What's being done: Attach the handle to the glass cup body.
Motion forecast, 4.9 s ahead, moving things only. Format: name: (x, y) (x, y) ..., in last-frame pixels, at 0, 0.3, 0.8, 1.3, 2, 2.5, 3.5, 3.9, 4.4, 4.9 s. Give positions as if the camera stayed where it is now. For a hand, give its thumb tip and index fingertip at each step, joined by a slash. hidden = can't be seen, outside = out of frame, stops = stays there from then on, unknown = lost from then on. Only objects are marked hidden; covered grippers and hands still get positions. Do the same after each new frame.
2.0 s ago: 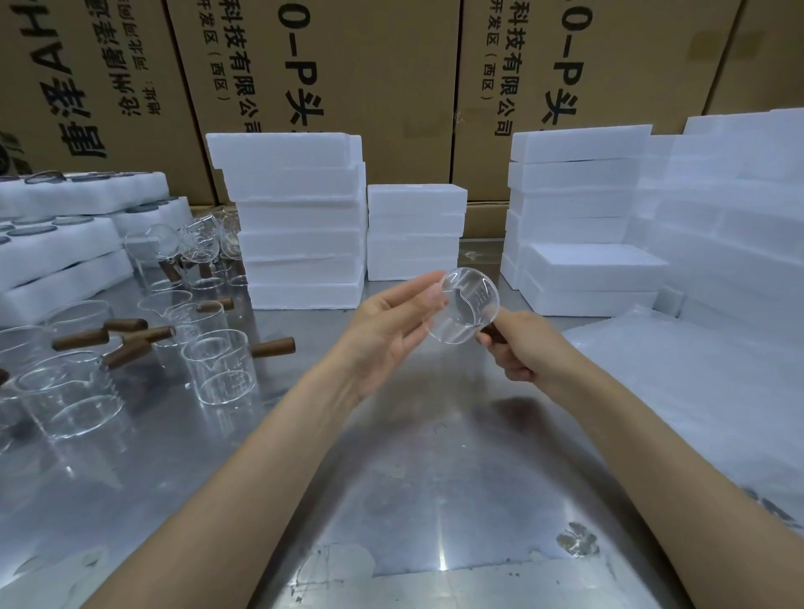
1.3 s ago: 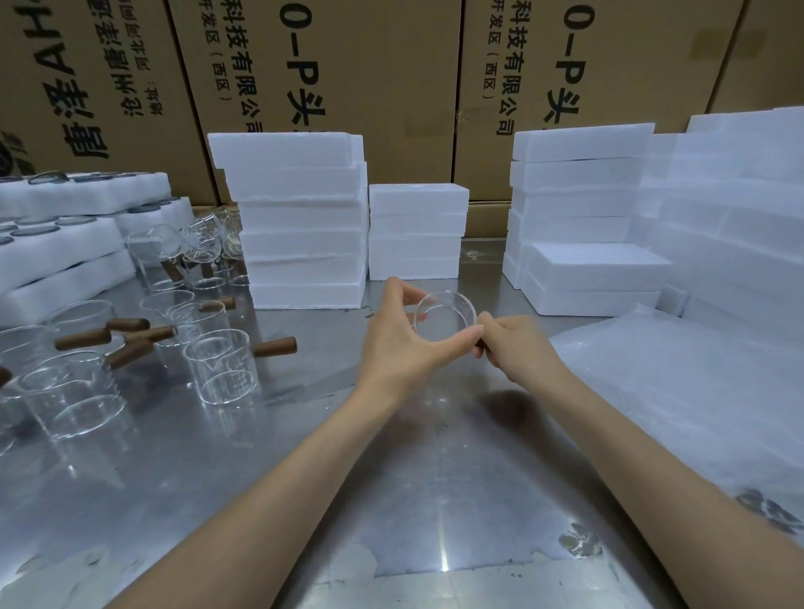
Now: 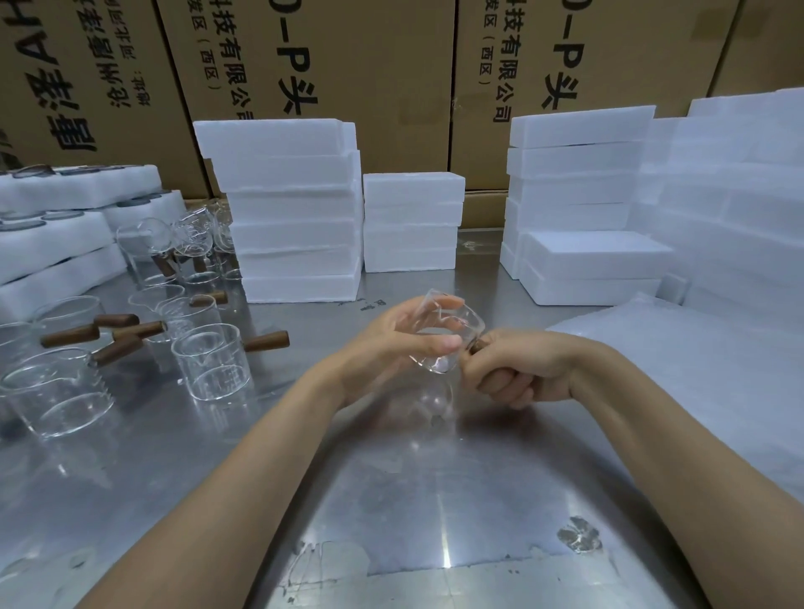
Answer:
glass cup with wooden handle: (443, 330) (438, 323) (416, 301) (425, 295) (439, 294) (448, 295) (438, 287) (433, 292) (441, 322) (444, 333)
left hand: (456, 346)/(464, 308) (453, 334)/(456, 296) (451, 290)/(410, 274) (449, 322)/(413, 270) (452, 320)/(423, 262) (461, 319)/(417, 235) (472, 325)/(420, 241) (439, 293)/(433, 285) (450, 335)/(429, 297) (460, 341)/(438, 301)
right hand: (466, 388)/(494, 362) (456, 349)/(488, 351) (457, 286)/(444, 298) (476, 275)/(459, 289) (450, 294)/(428, 298) (441, 291)/(444, 303) (451, 289)/(435, 298) (446, 292)/(426, 299) (488, 289)/(483, 301) (504, 299)/(508, 296)

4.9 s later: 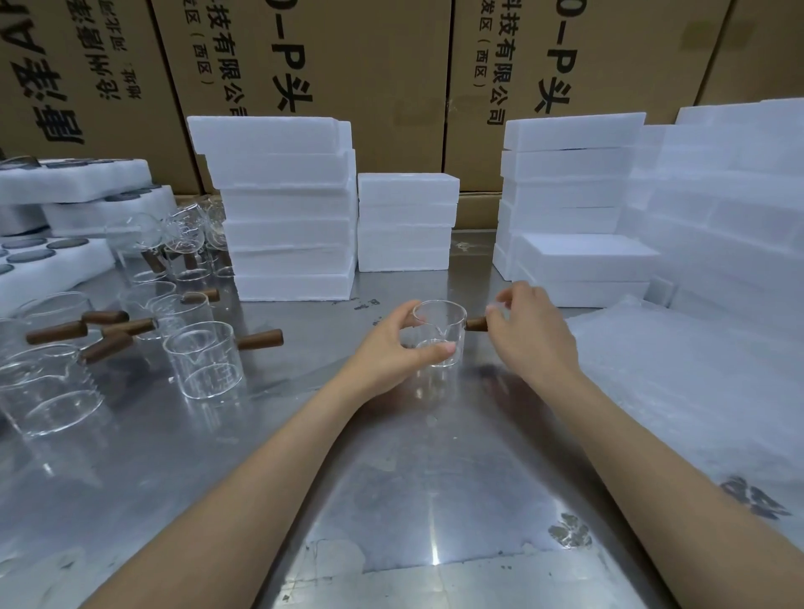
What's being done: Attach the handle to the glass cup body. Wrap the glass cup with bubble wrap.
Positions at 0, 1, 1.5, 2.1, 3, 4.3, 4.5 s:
glass cup with wooden handle: (438, 333) (439, 333) (439, 333) (439, 333) hidden (440, 330) (459, 299)
bubble wrap sheet: (687, 385) (687, 379) (682, 348) (641, 308) (411, 309) (395, 286) (405, 285)
left hand: (453, 341)/(432, 301) (444, 319)/(421, 295) (441, 318)/(425, 295) (434, 302)/(421, 286) (331, 274)/(344, 265) (350, 270)/(346, 272) (352, 283)/(376, 275)
right hand: (498, 300)/(501, 297) (595, 335)/(599, 323) (608, 308)/(607, 275) (571, 229)/(570, 231) (480, 280)/(484, 294) (470, 295)/(480, 324) (497, 263)/(498, 284)

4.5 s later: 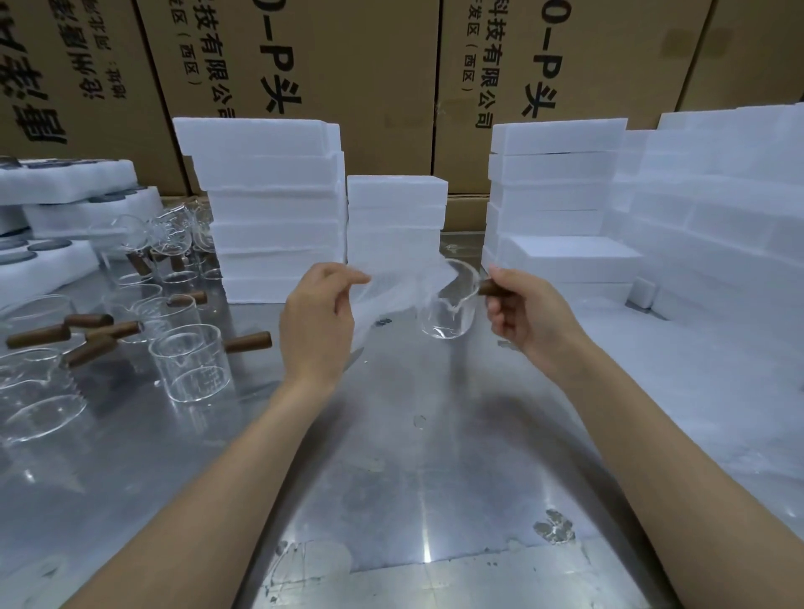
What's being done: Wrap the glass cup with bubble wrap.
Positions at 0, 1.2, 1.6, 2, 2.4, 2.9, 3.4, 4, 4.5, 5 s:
glass cup with wooden handle: (447, 300) (408, 323) (418, 313) (427, 304) (435, 295) (435, 313) (424, 325) (362, 295) (420, 327) (425, 343)
bubble wrap sheet: (392, 286) (408, 314) (407, 291) (439, 300) (469, 308) (463, 313) (460, 328) (396, 264) (454, 300) (427, 312)
left hand: (341, 285)/(365, 277) (384, 278)/(388, 276) (493, 312)/(491, 304) unknown
right hand: (484, 265)/(485, 285) (424, 304)/(428, 308) (450, 305)/(442, 314) unknown

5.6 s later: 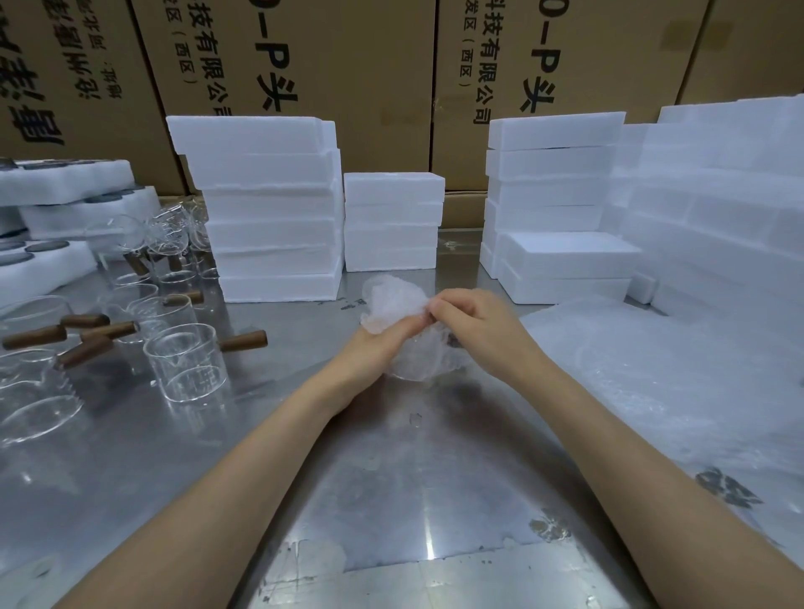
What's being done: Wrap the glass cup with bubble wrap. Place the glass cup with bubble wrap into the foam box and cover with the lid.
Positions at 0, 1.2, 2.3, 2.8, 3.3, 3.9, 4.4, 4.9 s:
glass cup with wooden handle: (416, 345) (418, 353) (443, 364) stops
bubble wrap sheet: (410, 328) (417, 349) (448, 362) stops
white foam box lid: (394, 187) (394, 187) (394, 187) (394, 187) (395, 187) (417, 184) (418, 272) (423, 289)
white foam box base: (394, 215) (394, 215) (394, 215) (394, 215) (397, 211) (415, 209) (417, 304) (409, 309)
left hand: (430, 312)/(438, 315) (416, 324)/(405, 338) (419, 287)/(437, 326) (388, 217)/(357, 206) (384, 215)/(338, 201) (399, 226)/(380, 208) (378, 323)/(353, 290) (339, 262)/(342, 284)
right hand: (429, 301)/(422, 331) (431, 324)/(415, 346) (466, 264)/(445, 320) (463, 217)/(454, 232) (446, 206)/(445, 213) (470, 208)/(463, 211) (488, 285)/(474, 296) (518, 298)/(489, 321)

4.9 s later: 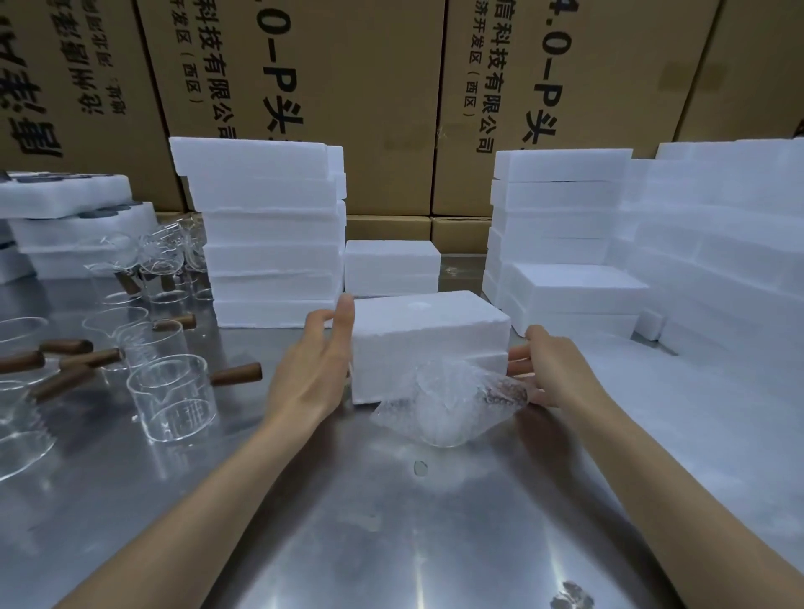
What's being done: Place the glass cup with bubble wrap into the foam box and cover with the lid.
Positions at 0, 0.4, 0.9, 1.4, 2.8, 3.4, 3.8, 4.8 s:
glass cup with wooden handle: (447, 402) (447, 402) (447, 402) (379, 299) hidden hidden hidden hidden
bubble wrap sheet: (448, 403) (448, 403) (448, 403) (392, 293) hidden hidden hidden hidden
white foam box lid: (430, 324) (440, 309) (507, 265) (522, 261) (459, 314) (435, 331) (435, 341) (472, 301)
white foam box base: (430, 370) (430, 370) (430, 370) (430, 370) (430, 370) (430, 370) (432, 404) (478, 350)
left hand: (344, 296)/(344, 314) (352, 294)/(362, 291) (477, 434)/(457, 322) (416, 312)/(367, 259) (401, 356)/(411, 306) (368, 305)/(389, 313) (367, 315)/(382, 325) (395, 275)/(422, 289)
right hand: (528, 334)/(497, 358) (524, 285)/(519, 299) (555, 298)/(535, 297) (573, 295)/(559, 298) (533, 298)/(531, 293) (508, 308)/(506, 306) (499, 320)/(498, 330) (535, 292)/(530, 266)

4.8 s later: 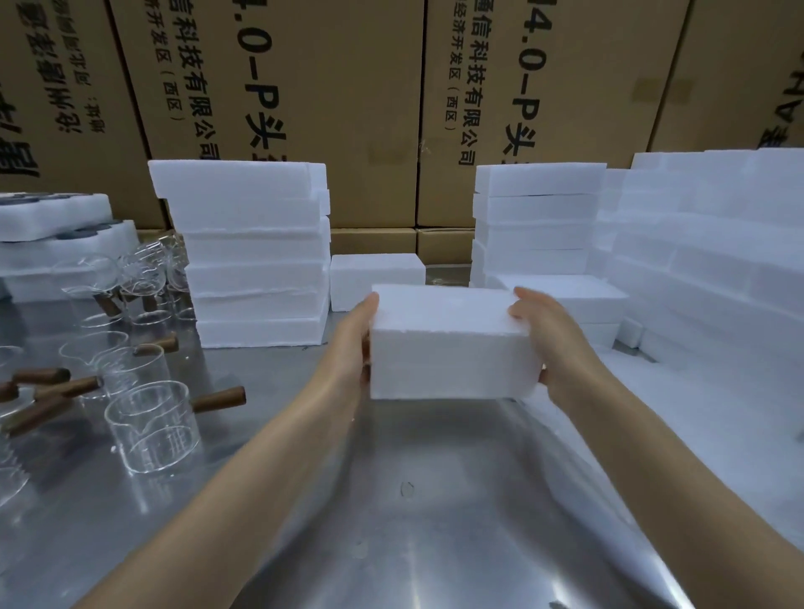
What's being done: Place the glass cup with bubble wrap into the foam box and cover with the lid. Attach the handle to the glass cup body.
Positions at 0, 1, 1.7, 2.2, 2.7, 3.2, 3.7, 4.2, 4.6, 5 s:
white foam box lid: (452, 321) (569, 246) (576, 246) (574, 255) stops
white foam box base: (452, 379) (571, 280) (574, 279) (568, 301) stops
glass cup with wooden handle: (153, 426) (153, 426) (153, 426) (153, 426) (153, 426) (177, 418) (337, 387) (343, 389) (398, 370) (397, 374)
left hand: (378, 295)/(405, 307) (544, 234)/(524, 256) (548, 274)/(543, 258) (475, 326)/(443, 299) (395, 402)/(390, 365) (245, 387)/(258, 379) (410, 397)/(437, 349) (371, 386)/(335, 316) (431, 398)/(401, 307) (430, 389)/(406, 344)
right hand: (515, 306)/(511, 281) (615, 229)/(604, 234) (575, 211)/(567, 232) (559, 226)/(566, 212) (403, 393)/(415, 382) (413, 393)/(409, 391) (418, 383)/(429, 407) (398, 373)/(401, 403) (421, 346)/(432, 412) (435, 348)/(432, 406)

